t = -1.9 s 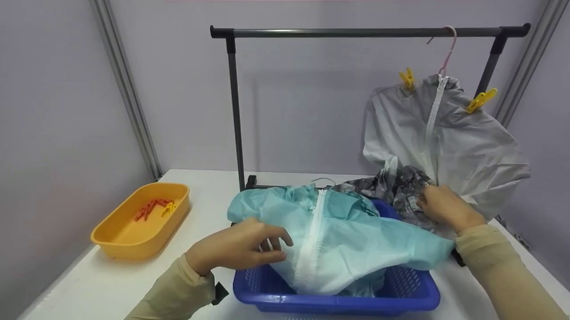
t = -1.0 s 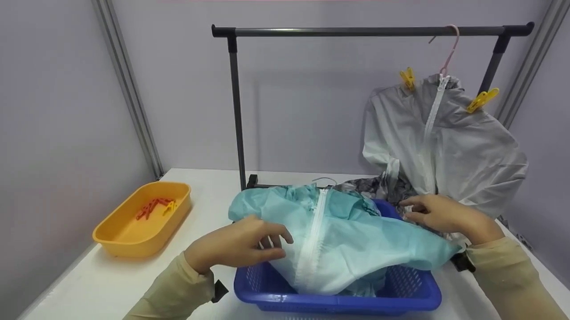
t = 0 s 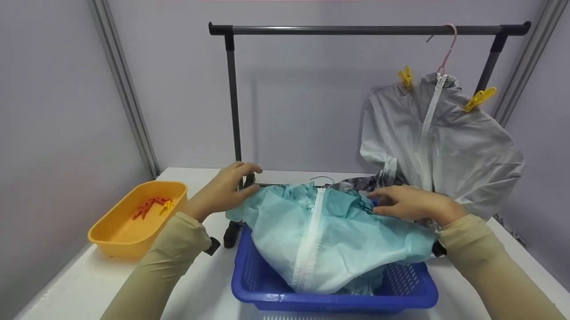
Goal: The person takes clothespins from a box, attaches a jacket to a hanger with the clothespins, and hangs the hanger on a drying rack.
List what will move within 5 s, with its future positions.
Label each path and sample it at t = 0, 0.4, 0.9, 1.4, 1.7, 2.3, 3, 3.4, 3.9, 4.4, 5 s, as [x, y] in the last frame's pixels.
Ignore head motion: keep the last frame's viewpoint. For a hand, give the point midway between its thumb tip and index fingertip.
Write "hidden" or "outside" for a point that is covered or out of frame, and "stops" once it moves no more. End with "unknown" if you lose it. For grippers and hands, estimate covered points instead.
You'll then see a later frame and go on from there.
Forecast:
teal jacket on blue hanger: [330, 237] [330, 238] [330, 238] [330, 237] [331, 236] [334, 230] [337, 226] [340, 225] [344, 219] [348, 219] [341, 227]
left hand: [259, 181] [259, 189] [262, 198] [262, 199] [261, 199] [258, 193] [257, 191] [257, 189] [253, 185] [242, 197] [264, 201]
right hand: [368, 205] [367, 205] [365, 209] [364, 213] [366, 212] [375, 204] [385, 202] [389, 199] [402, 192] [411, 189] [399, 196]

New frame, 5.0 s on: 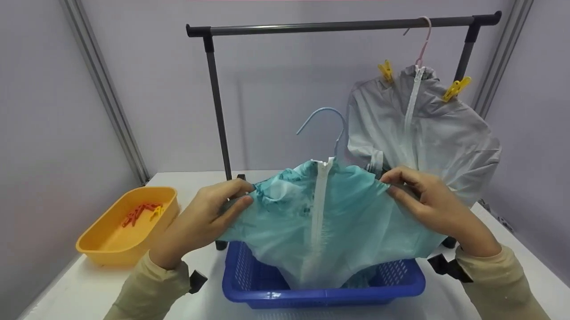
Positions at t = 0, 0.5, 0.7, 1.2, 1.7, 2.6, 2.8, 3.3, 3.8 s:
left hand: [251, 201] [258, 210] [255, 205] [246, 197] [242, 193] [249, 200] [254, 203] [249, 202] [225, 194]
right hand: [384, 189] [377, 193] [380, 191] [390, 202] [414, 199] [401, 182] [383, 194] stops

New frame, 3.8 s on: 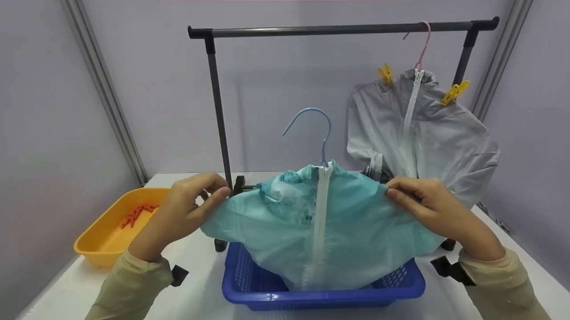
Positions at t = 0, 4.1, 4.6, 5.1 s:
right hand: [387, 197] [378, 203] stops

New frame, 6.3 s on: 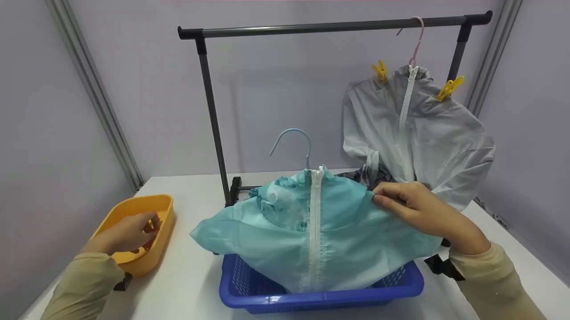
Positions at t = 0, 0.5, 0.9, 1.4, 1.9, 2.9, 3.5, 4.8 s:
red clothespin: [150, 228] [162, 228] [175, 209] [190, 190] [206, 190] [235, 208] [237, 194] [256, 193]
left hand: [156, 234] [169, 230] [179, 207] [193, 190] [209, 194] [234, 211] [229, 199] [250, 196]

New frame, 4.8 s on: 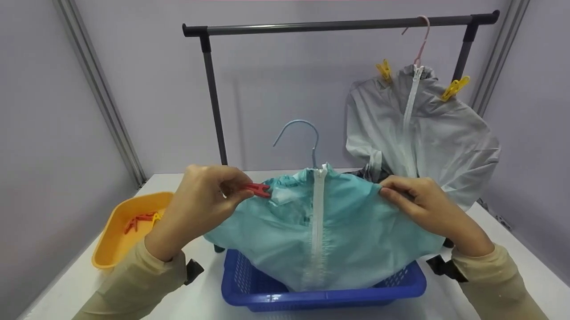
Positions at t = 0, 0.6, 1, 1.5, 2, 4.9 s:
left hand: [251, 193] [256, 192] [261, 191] [241, 168] [171, 163] unknown

